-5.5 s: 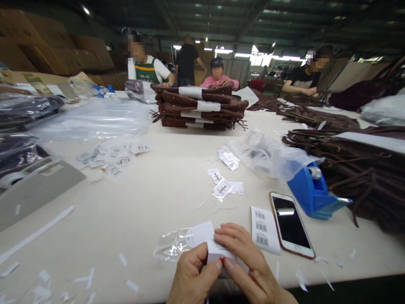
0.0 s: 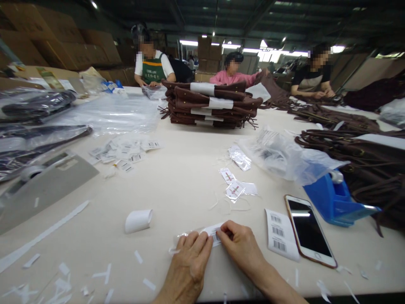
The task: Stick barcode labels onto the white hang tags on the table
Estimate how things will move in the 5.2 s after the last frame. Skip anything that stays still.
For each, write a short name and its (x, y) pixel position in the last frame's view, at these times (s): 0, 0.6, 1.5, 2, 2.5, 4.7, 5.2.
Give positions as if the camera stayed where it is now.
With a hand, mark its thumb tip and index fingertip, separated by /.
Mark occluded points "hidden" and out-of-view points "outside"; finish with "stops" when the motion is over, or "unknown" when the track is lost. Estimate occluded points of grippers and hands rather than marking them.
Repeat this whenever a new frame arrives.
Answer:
white hang tag in clear sleeve: (210, 236) (210, 237) (206, 238) (201, 243) (213, 251) (243, 155) (243, 155)
barcode sticker: (216, 236) (215, 237) (210, 239) (198, 245) (216, 251) hidden hidden
left hand: (204, 252)/(214, 238) (204, 254)/(215, 241) (197, 249)/(197, 230) (198, 248)/(195, 241) (209, 254)/(206, 252) unknown
right hand: (221, 231)/(221, 239) (219, 256)/(214, 234) (221, 244)/(217, 228) (222, 246)/(217, 230) (224, 243)/(221, 240) (255, 162)/(252, 159) (234, 190)/(236, 179)

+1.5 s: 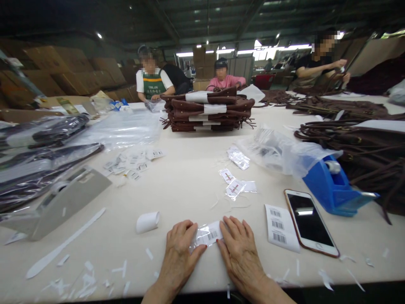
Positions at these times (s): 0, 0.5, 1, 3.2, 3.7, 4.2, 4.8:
white hang tag in clear sleeve: (208, 234) (203, 239) (212, 243) (238, 155) stops
white hang tag in clear sleeve: (235, 188) (235, 188) (235, 188) (235, 188) (231, 191) (246, 205) (228, 247)
barcode sticker: (211, 235) (200, 241) (215, 244) hidden hidden hidden hidden
left hand: (200, 245)/(199, 227) (200, 243)/(198, 237) (208, 246)/(207, 245) unknown
right hand: (221, 239)/(218, 225) (222, 241)/(217, 226) (221, 236)/(219, 234) (250, 160)/(248, 158) (233, 189)/(235, 178) (245, 207)/(244, 209) (258, 245)/(249, 236)

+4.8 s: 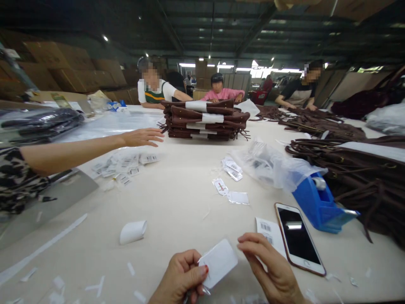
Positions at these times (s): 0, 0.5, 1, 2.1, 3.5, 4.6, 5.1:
white hang tag in clear sleeve: (218, 263) (219, 260) (221, 262) (218, 256) stops
strip of barcode labels: (269, 234) (269, 234) (269, 234) (269, 234) (279, 234) (277, 233) (277, 245)
left hand: (210, 266)/(206, 274) (213, 263)/(207, 277) (217, 261)/(216, 268) (192, 261)/(203, 248) (256, 240)/(260, 238) (267, 248)/(265, 244) (272, 263)/(270, 257)
right hand: (248, 262)/(240, 252) (228, 251)/(230, 260) (224, 254)/(222, 261) (228, 248)/(230, 260) (277, 243)/(278, 233) (281, 255)/(280, 241) (281, 250)/(278, 227)

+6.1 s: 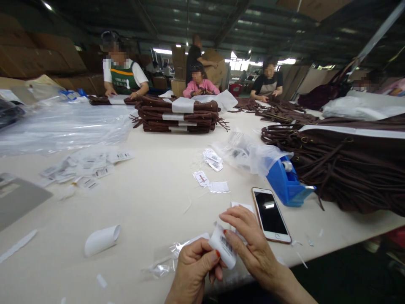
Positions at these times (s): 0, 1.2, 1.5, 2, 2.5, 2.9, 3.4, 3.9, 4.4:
strip of barcode labels: (222, 246) (222, 239) (231, 223) (232, 219) stops
barcode sticker: hidden hidden (253, 238) (240, 269) (211, 242) (211, 238) (200, 249) stops
left hand: (220, 251)/(220, 259) (227, 247)/(228, 253) (228, 220)/(229, 228) (230, 236)/(232, 252) (201, 231)/(202, 238) (187, 247)/(180, 233) (183, 268)/(192, 258) stops
right hand: (231, 236)/(221, 222) (239, 232)/(231, 239) (261, 250)/(261, 217) (241, 283)/(241, 228) (237, 239)/(230, 225) (218, 238)/(219, 241) (204, 242)/(207, 247) (202, 241)/(205, 247) (202, 241)/(204, 248)

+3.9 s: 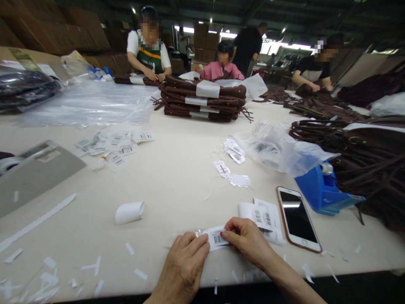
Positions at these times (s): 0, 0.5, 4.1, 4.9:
white hang tag in clear sleeve: (215, 238) (215, 239) (240, 234) (242, 242)
left hand: (203, 252)/(212, 247) (202, 252)/(212, 248) (204, 234)/(202, 242) (217, 243)/(208, 238)
right hand: (223, 232)/(226, 238) (223, 232)/(224, 238) (229, 248)/(224, 237) (232, 237)/(226, 232)

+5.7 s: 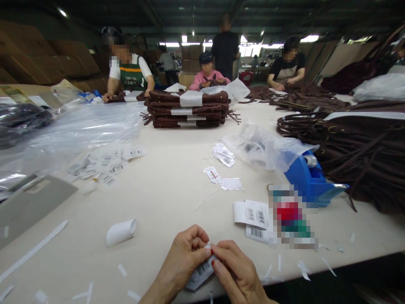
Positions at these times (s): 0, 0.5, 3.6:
white hang tag in clear sleeve: (202, 269) (212, 252) (220, 152)
white hang tag in clear sleeve: (231, 183) (231, 183) (223, 201)
barcode sticker: (202, 269) (215, 250) hidden
left hand: (213, 250)/(207, 244) (211, 254)/(208, 247) (185, 237)/(185, 235)
right hand: (222, 265)/(210, 253) (220, 244)/(220, 239) (236, 205)/(224, 206)

